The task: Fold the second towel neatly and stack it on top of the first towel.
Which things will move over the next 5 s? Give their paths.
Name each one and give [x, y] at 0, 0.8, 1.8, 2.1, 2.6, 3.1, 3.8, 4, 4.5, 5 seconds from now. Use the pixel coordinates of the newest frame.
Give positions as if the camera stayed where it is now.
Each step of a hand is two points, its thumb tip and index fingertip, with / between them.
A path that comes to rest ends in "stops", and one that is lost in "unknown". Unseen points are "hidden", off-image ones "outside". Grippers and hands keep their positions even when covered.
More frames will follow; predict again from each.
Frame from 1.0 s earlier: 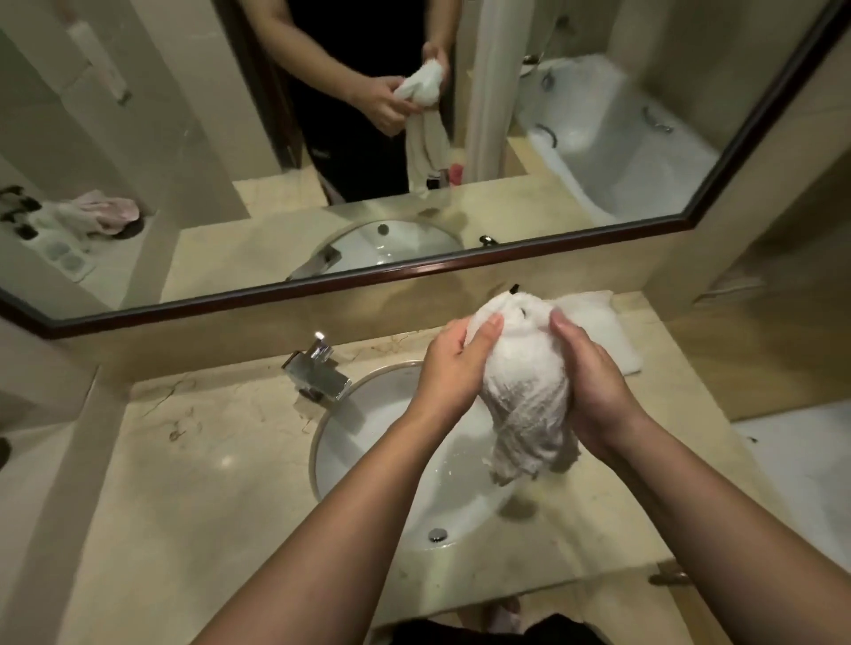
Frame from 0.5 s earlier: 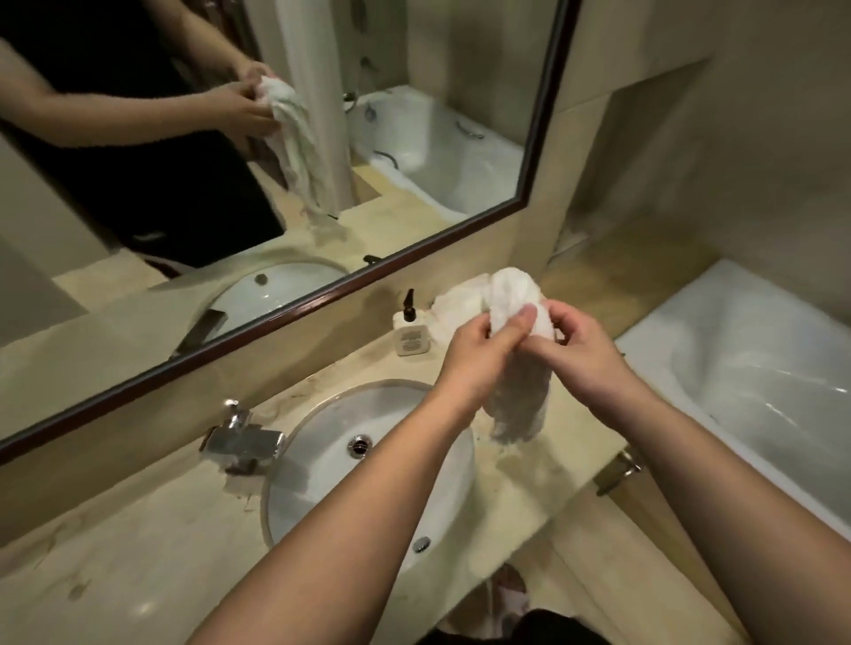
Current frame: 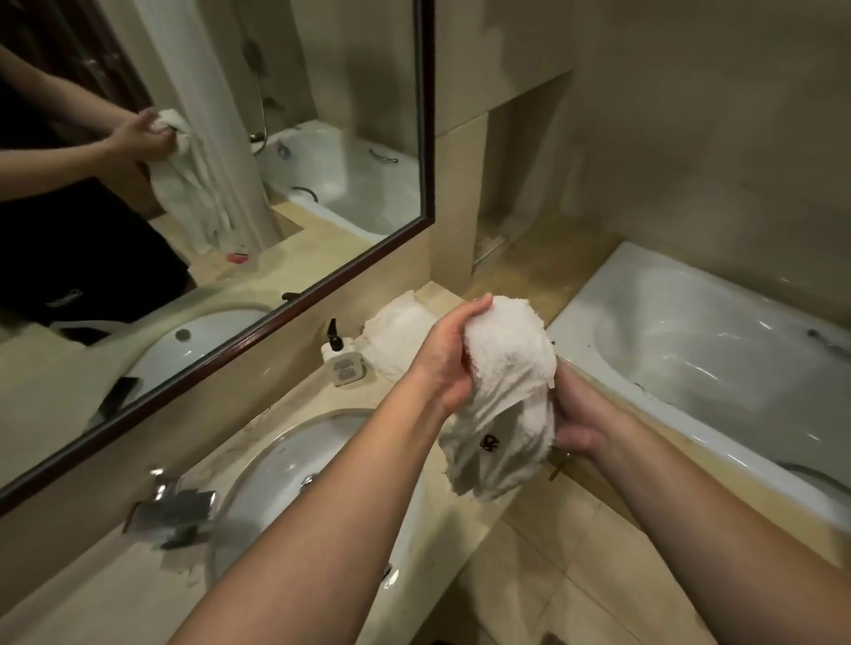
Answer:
white hand towel: [503, 396] [655, 369] [616, 382] [598, 359] [600, 398] [623, 375] [612, 352] [613, 363] [604, 355] [607, 328]
left hand: [497, 304]/[519, 315] [621, 302]/[625, 308] [623, 278]/[625, 300] [580, 277]/[582, 296] [568, 287]/[568, 298] [517, 294]/[519, 302] [490, 221]/[489, 243] [488, 210]/[486, 227] [510, 198]/[504, 213] [470, 206]/[462, 214]
right hand: [523, 330]/[484, 364] [647, 243]/[650, 241] [617, 395]/[593, 413] [643, 356]/[616, 360] [646, 381]/[624, 396] [708, 297]/[694, 275] [734, 300]/[739, 310] [736, 314]/[749, 309] [712, 304]/[721, 300] [776, 274]/[765, 251]

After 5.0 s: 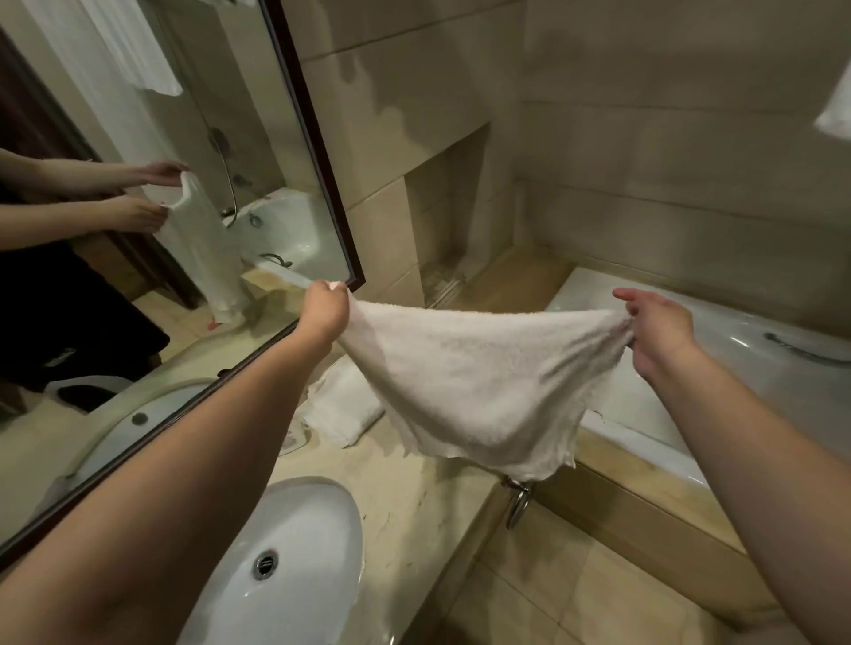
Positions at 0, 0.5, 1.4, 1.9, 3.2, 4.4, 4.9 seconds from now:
white hand towel: [481, 383] [474, 379] [469, 385] [428, 401] [377, 354] [425, 468] [421, 456]
left hand: [338, 284]/[337, 290] [372, 327]/[359, 321] [466, 306]/[461, 295] [411, 282]/[418, 287] [340, 373]/[326, 378] [405, 477]/[386, 504] [404, 469]/[400, 471]
right hand: [630, 312]/[612, 293] [595, 345]/[602, 338] [468, 255]/[459, 284] [468, 342]/[467, 326] [411, 325]/[419, 333] [435, 441]/[467, 442] [426, 432]/[436, 429]

